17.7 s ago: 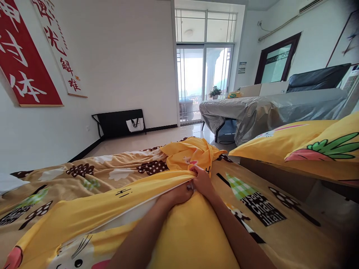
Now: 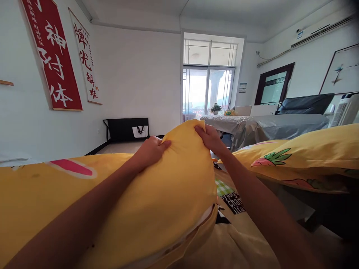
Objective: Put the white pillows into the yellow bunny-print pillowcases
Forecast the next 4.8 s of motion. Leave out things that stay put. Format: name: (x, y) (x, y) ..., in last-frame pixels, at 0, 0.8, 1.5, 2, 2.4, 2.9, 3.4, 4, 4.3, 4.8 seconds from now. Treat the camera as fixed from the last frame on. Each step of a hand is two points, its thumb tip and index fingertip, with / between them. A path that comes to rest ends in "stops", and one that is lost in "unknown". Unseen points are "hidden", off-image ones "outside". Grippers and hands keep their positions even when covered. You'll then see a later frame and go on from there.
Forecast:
yellow bunny-print pillowcase: (121, 205) (129, 195) (130, 195) (135, 196) (142, 198) (142, 193) (142, 194) (106, 191) (103, 183) (120, 183)
white pillow: (168, 248) (168, 231) (164, 225) (165, 233) (162, 226) (166, 226) (165, 223) (147, 220) (142, 208) hidden
left hand: (174, 142)/(167, 155) (186, 126)/(183, 132) (184, 121)/(183, 125) (190, 120)/(186, 126) (178, 127)/(178, 124) (183, 124)/(182, 130) (185, 125)/(183, 130) (165, 147)/(165, 150) (164, 141)/(162, 145) (173, 155)/(175, 146)
right hand: (195, 126)/(196, 132) (203, 134)/(201, 136) (196, 152)/(197, 154) (192, 158)/(189, 162) (200, 152)/(201, 162) (195, 161)/(191, 161) (196, 159)/(204, 167) (168, 170)/(169, 177) (170, 165)/(173, 173) (182, 166)/(182, 174)

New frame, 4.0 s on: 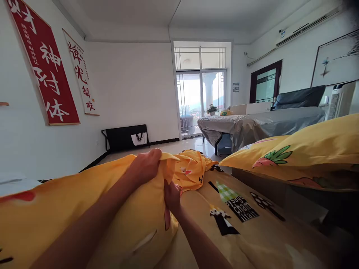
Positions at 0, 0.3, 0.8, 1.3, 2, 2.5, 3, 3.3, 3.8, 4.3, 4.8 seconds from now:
yellow bunny-print pillowcase: (95, 213) (93, 203) (112, 202) (115, 202) (119, 206) (118, 204) (116, 206) (116, 205) (119, 204) (118, 203) (121, 201)
white pillow: (143, 243) (137, 228) hidden hidden hidden hidden hidden hidden hidden hidden hidden
left hand: (158, 157)/(159, 160) (158, 150)/(156, 155) (168, 164)/(170, 154) (174, 158)/(172, 159) (182, 164)/(182, 168) (170, 197)/(167, 201) (167, 200)/(170, 203) (176, 203)/(176, 207) (172, 200)/(174, 207) (173, 184)/(170, 191) (164, 181)/(163, 189)
right hand: (165, 180)/(166, 188) (167, 175)/(171, 183) (179, 174)/(180, 183) (179, 175)/(173, 175) (175, 186)/(177, 183) (173, 181)/(176, 182) (174, 183)/(173, 181) (174, 184)/(173, 181) (177, 179)/(182, 186) (179, 179)/(178, 179) (178, 184)/(179, 185)

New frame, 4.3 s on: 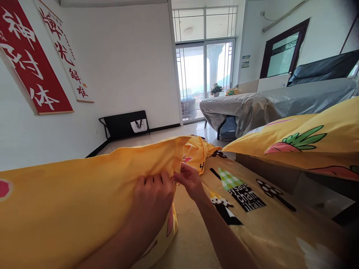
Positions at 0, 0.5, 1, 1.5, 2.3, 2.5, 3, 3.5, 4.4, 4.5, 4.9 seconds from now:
yellow bunny-print pillowcase: (90, 211) (92, 210) (90, 210) (91, 210) (91, 211) (91, 211) (90, 212) (95, 217) (96, 218) stops
left hand: (165, 181)/(162, 189) (154, 177)/(152, 188) (155, 175)/(158, 178) (155, 176)/(158, 181) (158, 181)/(164, 188) (159, 182)/(165, 188) (162, 186)/(167, 194) (167, 202)/(170, 200) (171, 208)/(178, 223) (171, 213)/(178, 225) (172, 206)/(175, 220)
right hand: (173, 174)/(173, 173) (171, 181)/(173, 181) (173, 178)/(179, 179) (171, 180)/(174, 182) (169, 182)/(167, 179) (169, 182)/(169, 181) (169, 181)/(170, 187) (169, 189)/(171, 184) (163, 198)/(170, 201) (163, 197)/(173, 204) (168, 191)/(170, 190)

